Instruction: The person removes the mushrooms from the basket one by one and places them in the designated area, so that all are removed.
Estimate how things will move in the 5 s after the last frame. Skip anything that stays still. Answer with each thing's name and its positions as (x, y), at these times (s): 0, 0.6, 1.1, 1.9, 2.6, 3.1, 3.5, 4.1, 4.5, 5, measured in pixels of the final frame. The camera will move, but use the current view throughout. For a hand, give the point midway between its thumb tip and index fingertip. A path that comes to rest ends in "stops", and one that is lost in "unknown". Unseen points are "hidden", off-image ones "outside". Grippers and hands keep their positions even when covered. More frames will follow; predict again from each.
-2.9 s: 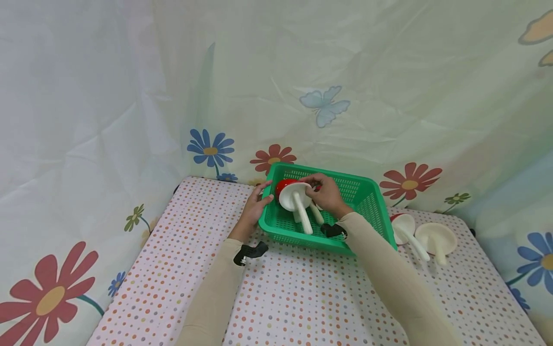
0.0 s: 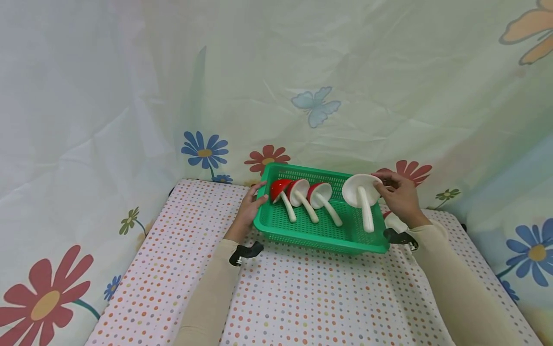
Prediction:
red-capped toy mushroom: (362, 195) (379, 202) (384, 207) (395, 209) (400, 217) (405, 224) (405, 233) (395, 239) (393, 241) (392, 245)
right hand: (385, 179) (403, 186) (411, 191) (421, 195) (427, 204) (431, 211) (431, 221) (419, 224) (412, 224) (406, 225)

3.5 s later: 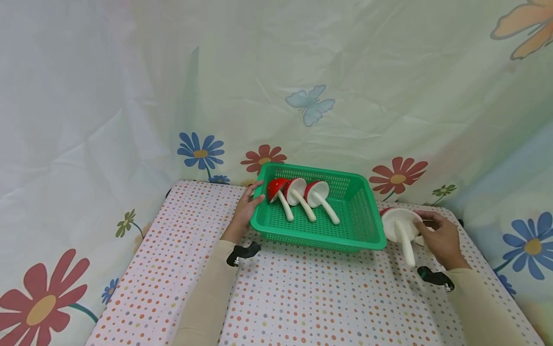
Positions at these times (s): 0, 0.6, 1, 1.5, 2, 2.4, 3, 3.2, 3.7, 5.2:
red-capped toy mushroom: (402, 230) (392, 236) (390, 238) (389, 242) (388, 244) (389, 245) (389, 247) (389, 247) (389, 247) hidden
right hand: (427, 217) (415, 221) (409, 221) (403, 222) (400, 225) (400, 224) (408, 227) (412, 221) (407, 202) (350, 174)

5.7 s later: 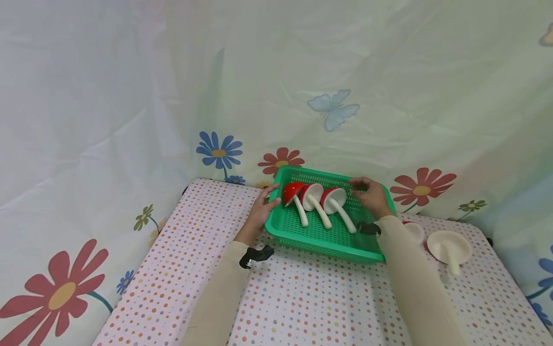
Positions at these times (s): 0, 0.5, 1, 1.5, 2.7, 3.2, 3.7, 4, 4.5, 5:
right hand: (362, 187) (355, 192) (354, 194) (354, 196) (356, 194) (357, 192) (358, 191) (357, 191) (358, 189) (359, 186)

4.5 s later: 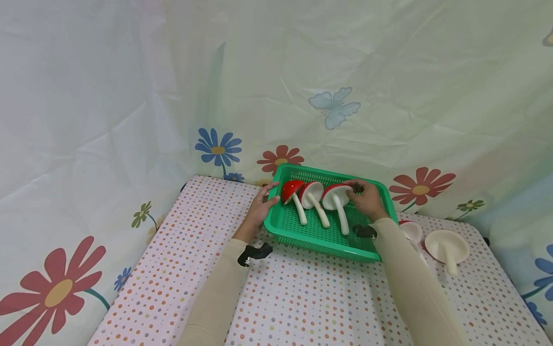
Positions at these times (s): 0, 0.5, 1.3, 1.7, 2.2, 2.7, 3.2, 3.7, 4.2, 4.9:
red-capped toy mushroom: (337, 201) (338, 198) (346, 195) (354, 193) (367, 193) (374, 194) (389, 197) (402, 200) (410, 205) (423, 221)
right hand: (357, 188) (358, 185) (367, 182) (379, 181) (393, 181) (400, 182) (417, 185) (431, 189) (440, 194) (454, 210)

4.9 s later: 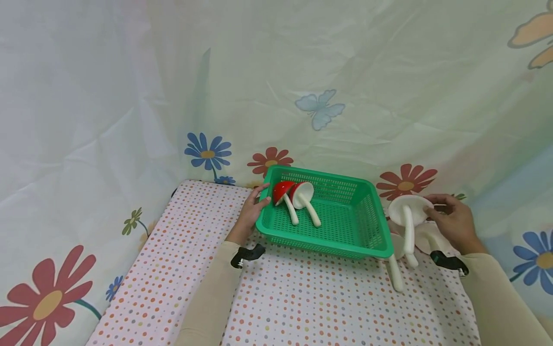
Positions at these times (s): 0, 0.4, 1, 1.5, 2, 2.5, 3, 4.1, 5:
red-capped toy mushroom: (409, 216) (417, 223) (429, 238) (429, 243) (426, 248) stops
right hand: (437, 204) (446, 213) (456, 229) (454, 234) (453, 238) (449, 243) (448, 244) (429, 206) (379, 188)

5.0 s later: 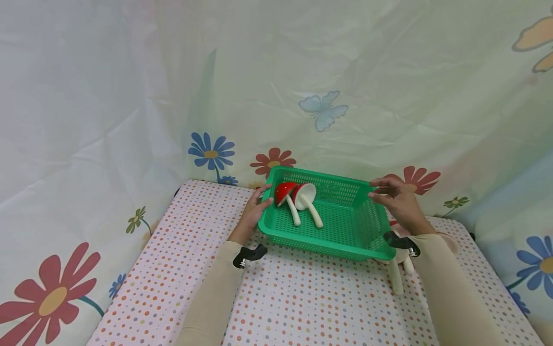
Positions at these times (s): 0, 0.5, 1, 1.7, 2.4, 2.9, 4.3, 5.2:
right hand: (381, 189) (359, 188) (342, 185) (328, 185) (322, 185) (321, 188) (323, 187) (326, 184)

